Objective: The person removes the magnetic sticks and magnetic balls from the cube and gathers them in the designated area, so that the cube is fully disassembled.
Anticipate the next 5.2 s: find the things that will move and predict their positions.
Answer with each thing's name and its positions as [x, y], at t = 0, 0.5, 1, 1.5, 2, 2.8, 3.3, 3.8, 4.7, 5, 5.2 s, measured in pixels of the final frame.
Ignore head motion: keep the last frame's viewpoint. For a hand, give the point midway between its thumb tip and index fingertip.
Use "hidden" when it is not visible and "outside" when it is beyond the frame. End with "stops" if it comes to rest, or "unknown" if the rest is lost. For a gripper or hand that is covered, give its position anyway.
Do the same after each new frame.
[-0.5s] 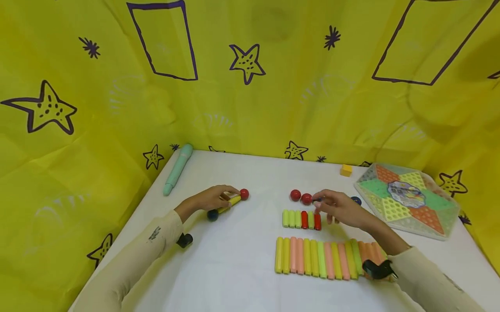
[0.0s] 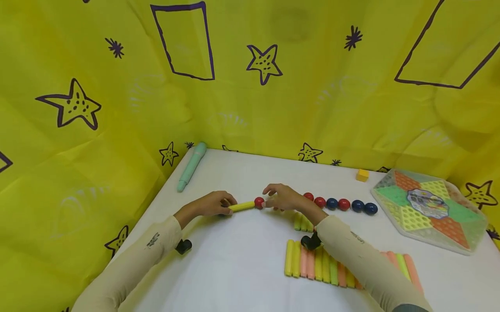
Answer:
long yellow magnetic stick: [242, 206] [243, 207] [245, 206] [246, 209] [246, 209] [247, 208] [247, 208] [250, 205] [257, 214] stops
red magnetic ball: [259, 203] [260, 203] [263, 201] [283, 186] [298, 187] [296, 195] stops
blue magnetic ball: [225, 210] [225, 206] [227, 203] [227, 204] [227, 204] [228, 204] [228, 204] [232, 209] [246, 222] [250, 225] [250, 226]
left hand: [238, 210] [237, 210] [240, 207] [239, 208] [237, 207] [237, 208] [236, 207] [239, 207] [251, 218] [255, 218] [255, 211]
right hand: [267, 201] [259, 208] [262, 207] [283, 190] [299, 189] [297, 196] [301, 190] [291, 196] [266, 220] stops

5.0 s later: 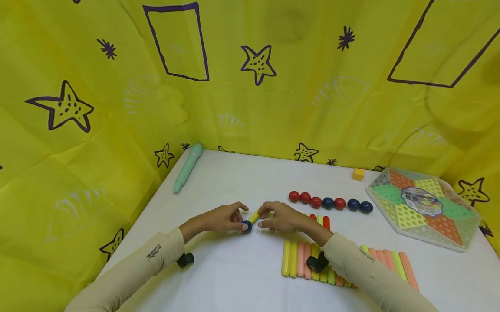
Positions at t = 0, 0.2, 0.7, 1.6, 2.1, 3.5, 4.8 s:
long yellow magnetic stick: [255, 216] [256, 215] [256, 214] [256, 214] [261, 217] [273, 250] [278, 253]
blue magnetic ball: [246, 226] [246, 227] [248, 227] [269, 220] [279, 215] [328, 214] [284, 192]
left hand: [251, 219] [251, 212] [259, 213] [260, 217] [266, 218] [285, 240] [233, 178]
right hand: [262, 221] [262, 220] [265, 219] [267, 223] [277, 219] [329, 217] [284, 194]

